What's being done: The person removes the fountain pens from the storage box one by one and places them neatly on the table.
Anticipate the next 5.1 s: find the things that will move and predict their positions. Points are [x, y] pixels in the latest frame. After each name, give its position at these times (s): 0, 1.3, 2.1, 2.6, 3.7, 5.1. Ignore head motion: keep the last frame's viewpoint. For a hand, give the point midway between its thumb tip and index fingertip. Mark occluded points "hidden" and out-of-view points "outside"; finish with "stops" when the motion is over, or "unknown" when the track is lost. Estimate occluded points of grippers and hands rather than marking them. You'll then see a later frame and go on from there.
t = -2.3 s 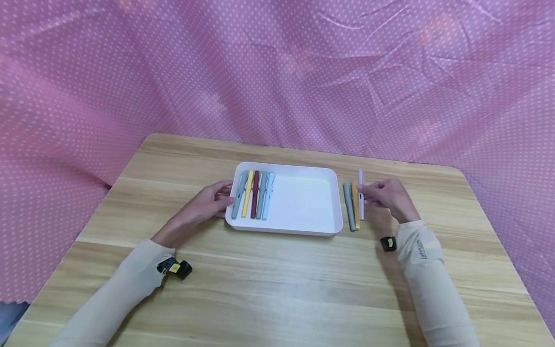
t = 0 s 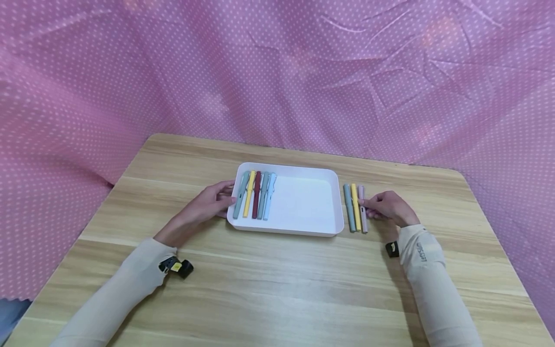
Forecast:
right hand: [358, 207] [363, 200] [357, 181] [343, 174] [304, 174] [269, 188]

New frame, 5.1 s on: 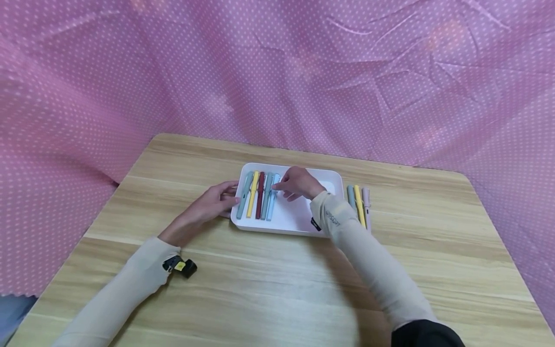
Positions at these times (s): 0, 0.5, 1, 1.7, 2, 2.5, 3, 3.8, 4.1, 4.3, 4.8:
light blue fountain pen: [273, 198] [273, 197] [274, 197] [278, 198] [283, 198] [283, 197] [286, 194] [304, 185] [315, 184] [322, 182] [337, 182]
right hand: [273, 189] [272, 190] [272, 192] [275, 193] [277, 193] [278, 193] [281, 189] [298, 180] [309, 178] [316, 177] [331, 176]

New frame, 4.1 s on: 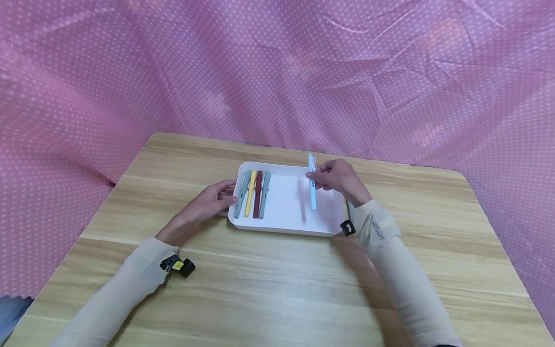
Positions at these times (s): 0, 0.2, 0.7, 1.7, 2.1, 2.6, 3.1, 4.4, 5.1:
light blue fountain pen: [312, 182] [319, 181] [335, 181] [356, 188] [365, 192] [370, 198] [372, 204] [370, 211] [369, 210]
right hand: [307, 177] [314, 176] [329, 175] [352, 180] [359, 185] [364, 191] [367, 200] [364, 208] [365, 208]

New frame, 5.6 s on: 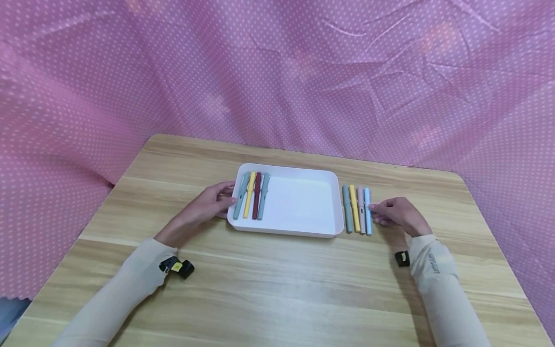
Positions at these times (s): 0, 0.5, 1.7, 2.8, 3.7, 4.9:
right hand: [366, 211] [372, 206] [360, 181] [330, 173] [304, 174] [273, 183]

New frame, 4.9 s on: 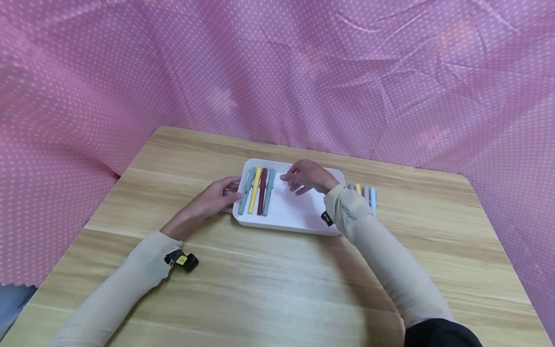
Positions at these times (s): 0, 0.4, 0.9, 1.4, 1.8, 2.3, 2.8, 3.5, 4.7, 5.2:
gray-green fountain pen: [269, 192] [269, 192] [269, 192] [268, 193] [273, 194] [274, 194] [273, 193] [275, 189] [301, 179] [316, 180]
right hand: [280, 180] [274, 182] [269, 185] [267, 186] [268, 188] [268, 188] [268, 189] [268, 185] [294, 175] [311, 175]

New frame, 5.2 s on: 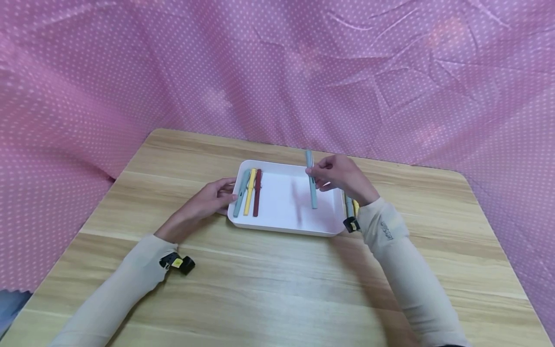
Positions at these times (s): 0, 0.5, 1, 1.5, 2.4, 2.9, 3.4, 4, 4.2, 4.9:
gray-green fountain pen: [311, 179] [330, 181] [348, 184] [365, 191] [381, 205] [380, 208] [376, 211] stops
right hand: [305, 174] [324, 175] [342, 178] [359, 184] [375, 200] [374, 204] [370, 208] stops

